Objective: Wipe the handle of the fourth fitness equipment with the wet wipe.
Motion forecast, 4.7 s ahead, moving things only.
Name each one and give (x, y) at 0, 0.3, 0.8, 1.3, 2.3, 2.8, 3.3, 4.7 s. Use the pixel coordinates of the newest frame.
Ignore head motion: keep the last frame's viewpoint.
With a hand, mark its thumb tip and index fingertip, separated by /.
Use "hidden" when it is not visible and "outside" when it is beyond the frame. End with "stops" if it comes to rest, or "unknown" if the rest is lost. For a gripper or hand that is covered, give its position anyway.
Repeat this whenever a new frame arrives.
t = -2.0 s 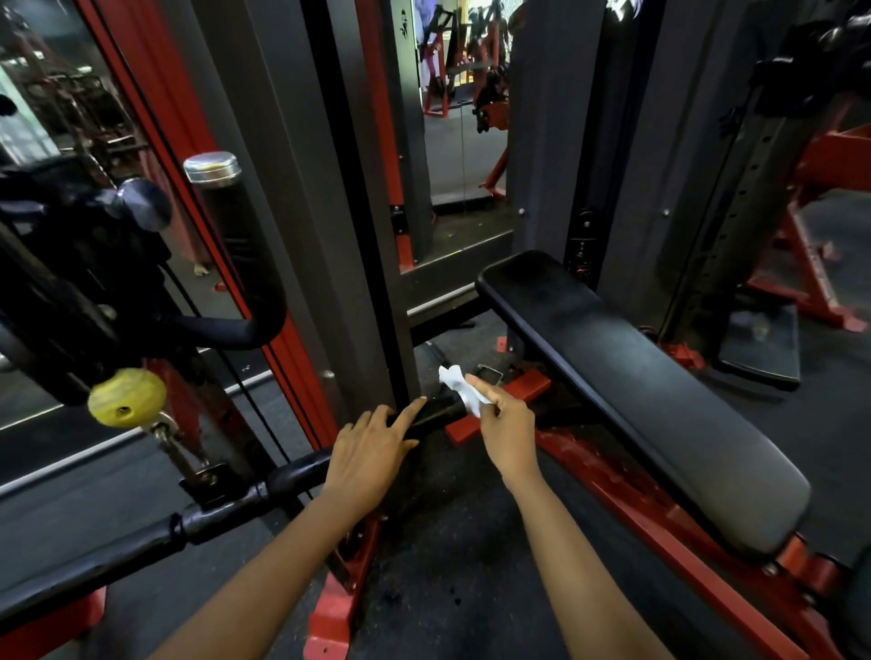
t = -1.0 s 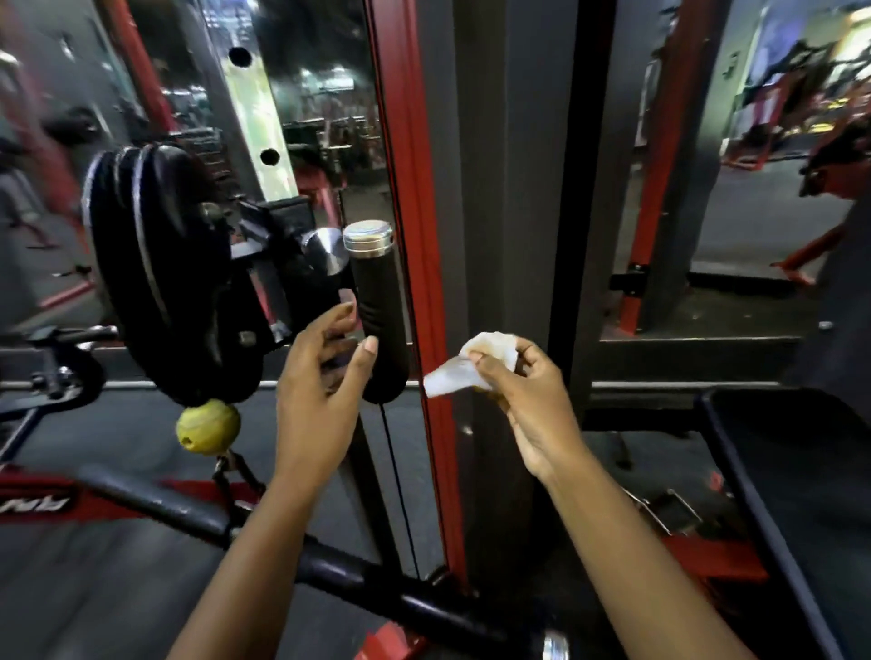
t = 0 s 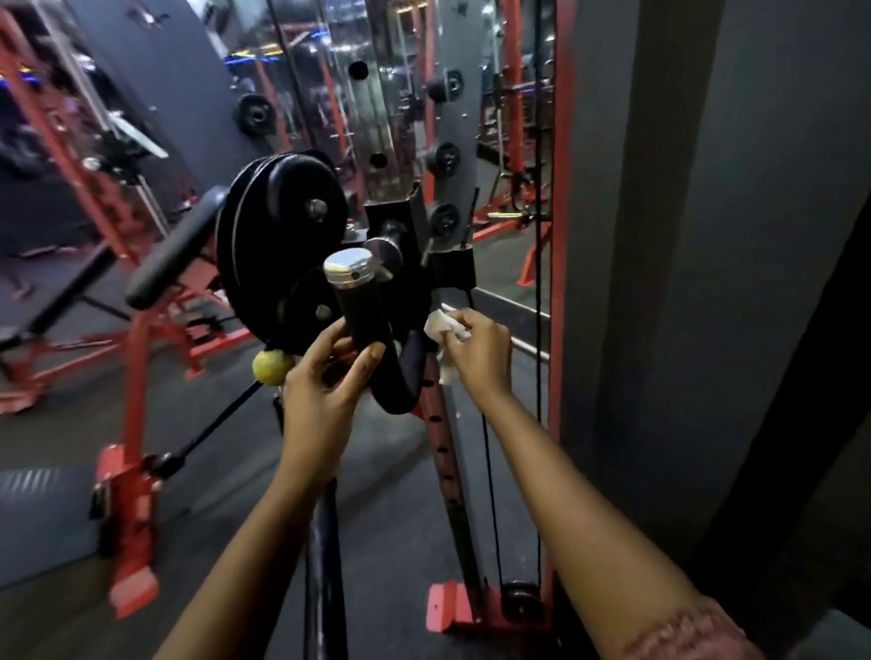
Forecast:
white wet wipe: (444, 331) (425, 366) (422, 360) (418, 353) (417, 412) (398, 366) (386, 433) (380, 407)
left hand: (379, 349)/(366, 318) (378, 351)/(365, 320) (377, 353)/(364, 316) (378, 365)/(356, 313) (380, 391)/(356, 338) (352, 369)/(362, 336) (332, 362)/(359, 341) (322, 370)/(362, 353)
right hand: (440, 333)/(439, 328) (430, 363)/(420, 354) (431, 361)/(421, 355) (415, 343)/(411, 343) (427, 409)/(430, 396) (398, 353)/(403, 325) (395, 445)/(389, 414) (383, 429)/(382, 401)

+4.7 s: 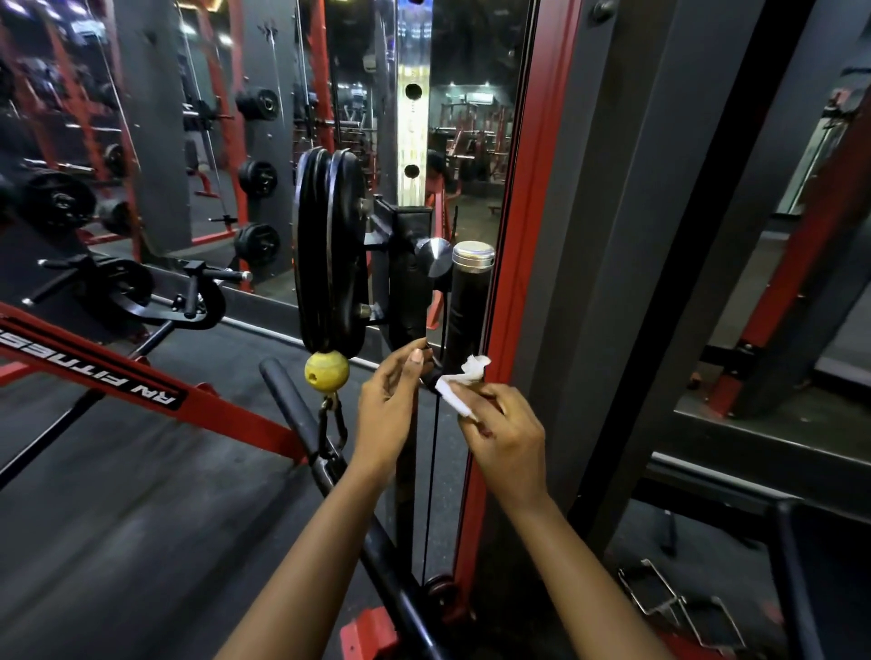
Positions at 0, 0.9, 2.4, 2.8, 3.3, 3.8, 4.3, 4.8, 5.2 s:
white wet wipe: (460, 386) (472, 397) (414, 463) (371, 422) (379, 336) (409, 354) (424, 358) (413, 351) (422, 364)
black straight cable bar attachment: (338, 483) (338, 483) (346, 497) (321, 487) (298, 475) (287, 480) (307, 476) (327, 476) (322, 479)
left hand: (424, 356)/(433, 342) (455, 363)/(452, 333) (351, 486)/(338, 485) (331, 493)/(322, 481) (306, 483)/(299, 464) (299, 484)/(291, 470) (321, 484)/(310, 468) (341, 487)/(331, 472) (337, 489)/(325, 472)
right hand: (467, 405)/(461, 380) (480, 393)/(488, 357) (417, 451)/(425, 442) (361, 413)/(361, 393) (375, 371)/(379, 340) (413, 369)/(417, 356) (424, 368)/(426, 364) (417, 360)/(420, 346) (427, 399)/(431, 387)

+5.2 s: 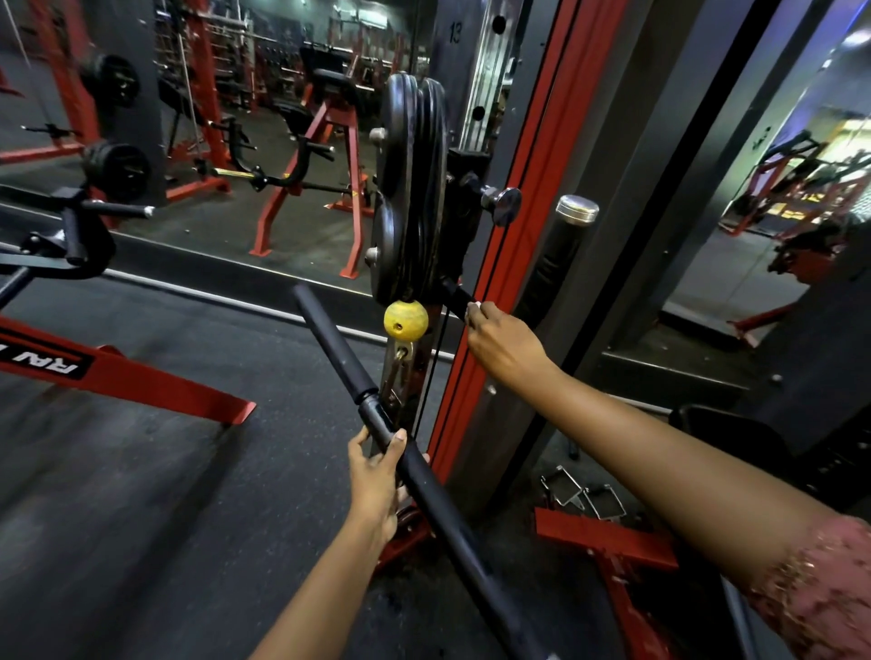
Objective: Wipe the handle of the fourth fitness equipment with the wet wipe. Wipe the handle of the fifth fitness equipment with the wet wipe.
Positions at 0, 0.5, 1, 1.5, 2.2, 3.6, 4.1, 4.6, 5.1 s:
white wet wipe: (474, 312) (535, 277) (535, 283) (572, 309) (539, 321) (543, 307) (537, 343) (611, 531) outside
left hand: (405, 435)/(376, 422) (415, 435)/(384, 420) (419, 439)/(391, 428) (570, 319)/(545, 274) (559, 245)/(548, 248) (556, 248)/(556, 252) (547, 265)/(539, 251) (530, 556)/(536, 513) outside
right hand: (483, 345)/(482, 334) (552, 293)/(544, 257) (548, 320)/(540, 283) (584, 314)/(594, 286) (537, 329)/(551, 315) (539, 323)/(551, 302) (545, 345)/(546, 330) (625, 531)/(606, 502) outside

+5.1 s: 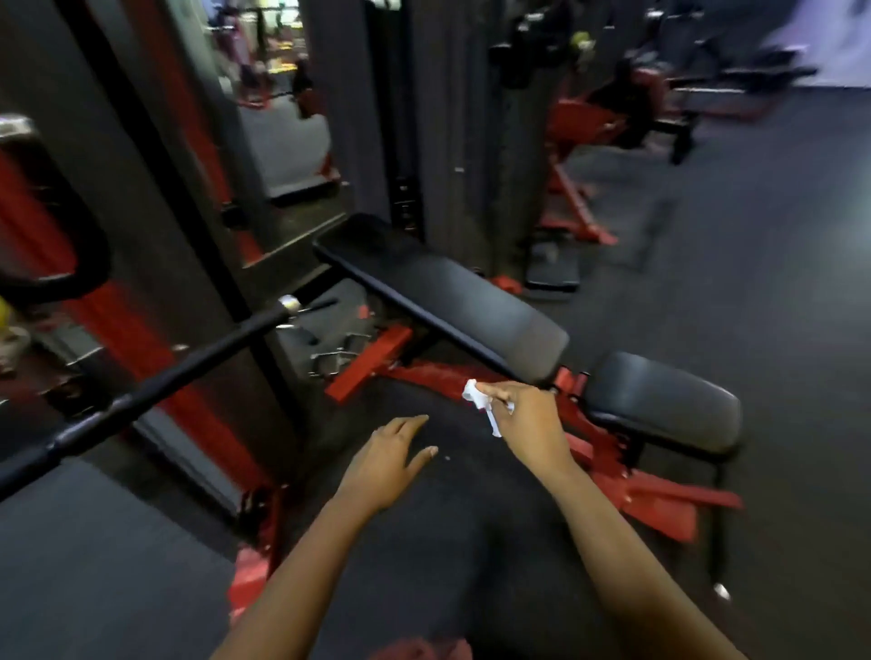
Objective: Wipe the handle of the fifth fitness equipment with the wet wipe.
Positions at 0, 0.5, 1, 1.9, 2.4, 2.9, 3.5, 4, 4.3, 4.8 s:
white wet wipe: (480, 401) outside outside (816, 556) (740, 533) (749, 547) (747, 601) (741, 576) (738, 618) (752, 565)
left hand: (440, 443)/(431, 407) (738, 653)/(754, 595) outside (754, 572)/(735, 566) (739, 596)/(725, 575) (742, 604)/(727, 579) stops
right hand: (498, 403)/(477, 394) outside outside (822, 550)/(806, 543) (741, 536)/(735, 534) (760, 561)/(747, 548) (753, 604)/(746, 591) (746, 581)/(742, 572) (746, 618)/(740, 607) (762, 567)/(751, 552)

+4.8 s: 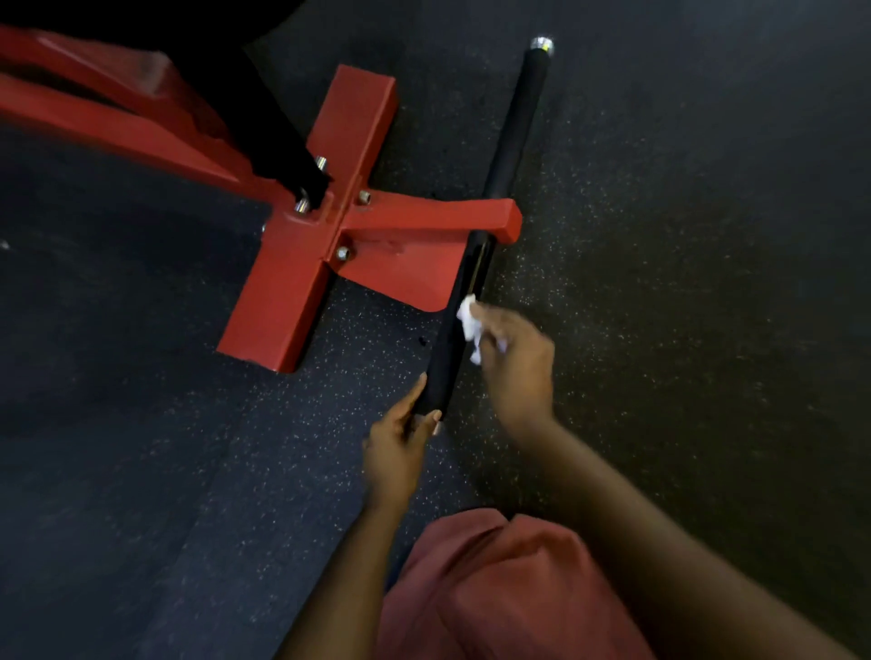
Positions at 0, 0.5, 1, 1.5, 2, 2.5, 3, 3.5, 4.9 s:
white wet wipe: (471, 324) (434, 350) (458, 272) (410, 400) (419, 412) (485, 306) (450, 422) (425, 449) (571, 144)
left hand: (443, 413)/(421, 374) (438, 423)/(418, 385) (437, 427)/(413, 392) (427, 433)/(410, 409) (409, 423)/(410, 402) (435, 384)/(437, 356) (427, 396)/(432, 367) (411, 407)/(427, 385) (529, 203)/(477, 165)
right hand: (488, 323)/(475, 294) (446, 361)/(432, 338) (468, 271)/(462, 263) (419, 411)/(402, 390) (432, 424)/(412, 399) (484, 309)/(485, 283) (446, 419)/(449, 394) (427, 442)/(426, 428) (581, 131)/(564, 122)

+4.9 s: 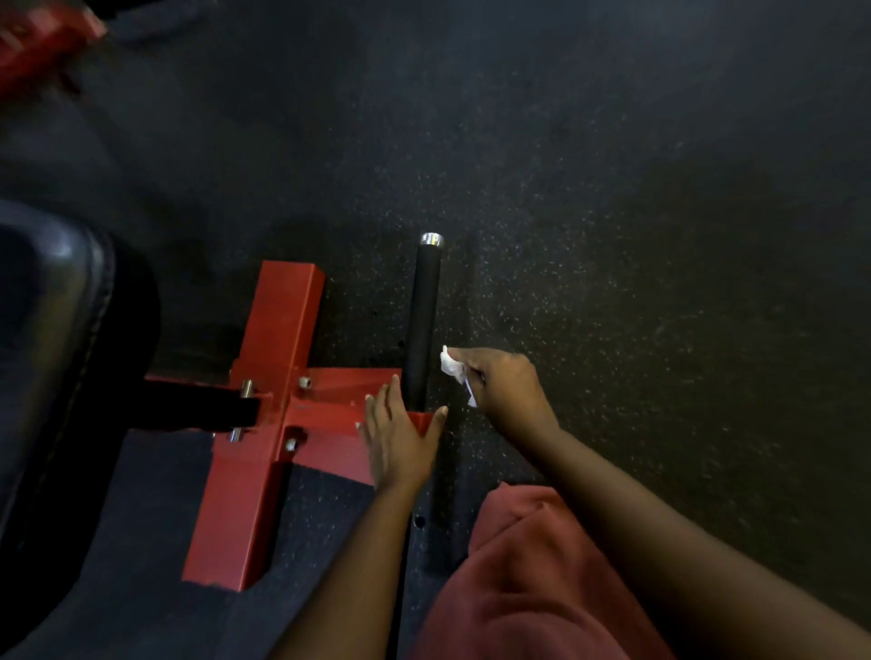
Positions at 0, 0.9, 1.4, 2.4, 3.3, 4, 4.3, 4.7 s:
white wet wipe: (456, 369) (409, 350) (419, 267) (430, 322) (431, 381) (436, 356) (432, 331) (399, 321)
left hand: (439, 405)/(386, 372) (442, 409)/(390, 376) (445, 407)/(391, 374) (451, 406)/(393, 373) (447, 400)/(394, 356) (436, 398)/(400, 344) stops
right hand: (460, 361)/(447, 345) (423, 369)/(403, 354) (430, 265)/(414, 256) (438, 335)/(427, 317) (441, 385)/(436, 363) (439, 370)/(438, 351) (436, 331)/(422, 310) (409, 315)/(390, 315)

